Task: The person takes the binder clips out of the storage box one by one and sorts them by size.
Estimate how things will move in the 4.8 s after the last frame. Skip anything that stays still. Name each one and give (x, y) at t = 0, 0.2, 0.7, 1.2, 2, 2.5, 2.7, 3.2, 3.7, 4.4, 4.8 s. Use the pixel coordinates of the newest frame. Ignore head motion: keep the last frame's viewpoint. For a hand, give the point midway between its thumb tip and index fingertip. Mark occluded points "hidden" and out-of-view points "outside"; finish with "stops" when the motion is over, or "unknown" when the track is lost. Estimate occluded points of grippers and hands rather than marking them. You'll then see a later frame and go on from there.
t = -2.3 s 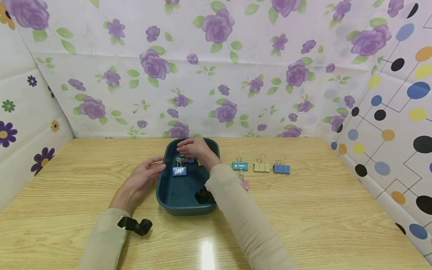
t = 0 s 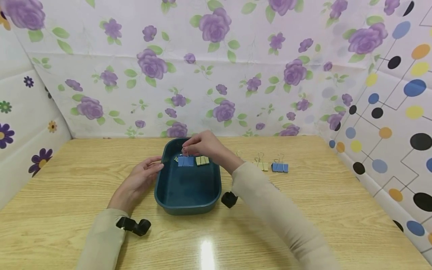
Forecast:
large blue binder clip: (186, 160) (192, 161) (217, 159) (238, 163) (262, 178) (264, 185) stops
right hand: (182, 148) (189, 148) (213, 146) (233, 149) (258, 164) (260, 171) (260, 171) (259, 165) (251, 147) (216, 134) (201, 135)

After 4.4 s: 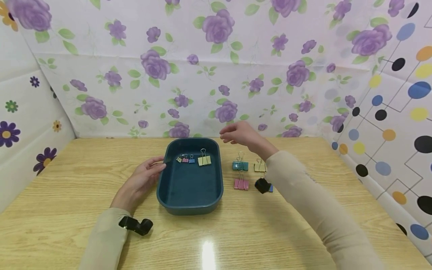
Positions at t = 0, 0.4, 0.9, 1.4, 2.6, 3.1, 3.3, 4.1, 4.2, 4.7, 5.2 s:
large yellow binder clip: (205, 160) (205, 160) (205, 160) (203, 162) (204, 156) (218, 152) (224, 154) (271, 167) (277, 168) (287, 182) (285, 187)
right hand: (218, 135) (204, 136) (200, 142) (198, 150) (201, 142) (215, 139) (219, 142) (266, 152) (271, 153) (281, 167) (281, 173)

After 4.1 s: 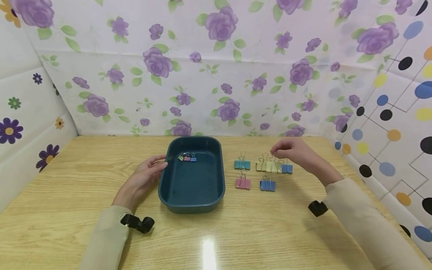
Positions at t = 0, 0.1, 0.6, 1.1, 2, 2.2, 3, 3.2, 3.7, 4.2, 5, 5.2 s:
large yellow binder clip: (274, 167) (279, 168) (289, 182) (287, 187) stops
right hand: (268, 151) (273, 153) (284, 167) (283, 172) (280, 148) (273, 140) (230, 129) (220, 127) (200, 130) (190, 143) (191, 153) (190, 153)

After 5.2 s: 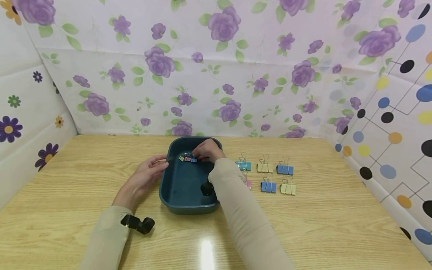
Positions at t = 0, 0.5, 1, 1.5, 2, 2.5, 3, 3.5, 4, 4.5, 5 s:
small blue binder clip: (194, 160) (191, 151) (209, 148) (234, 159) (241, 179) (244, 199) (244, 205) stops
right hand: (191, 154) (188, 144) (206, 141) (231, 153) (238, 171) (240, 191) (240, 197) (242, 193) (242, 172) (219, 153) (198, 135)

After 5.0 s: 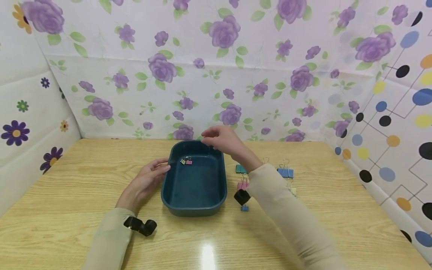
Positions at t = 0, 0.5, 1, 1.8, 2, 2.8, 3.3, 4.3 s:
small pink binder clip: (189, 162) (189, 162) (189, 162) (189, 162) (188, 163) (189, 155) (185, 149) (238, 170)
right hand: (200, 138) (192, 138) (187, 152) (187, 156) (186, 158) (188, 151) (182, 143) (234, 165)

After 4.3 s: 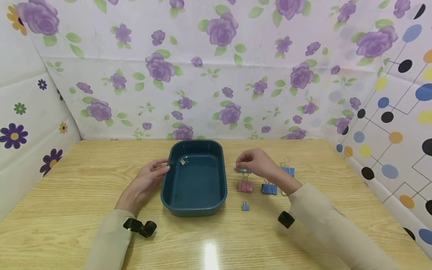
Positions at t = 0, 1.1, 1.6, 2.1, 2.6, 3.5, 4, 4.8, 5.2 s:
small pink binder clip: (238, 170) (271, 206) stops
right hand: (234, 164) (265, 199) (266, 198) (266, 180) (251, 156) (201, 137) (190, 140) (184, 154) (182, 158)

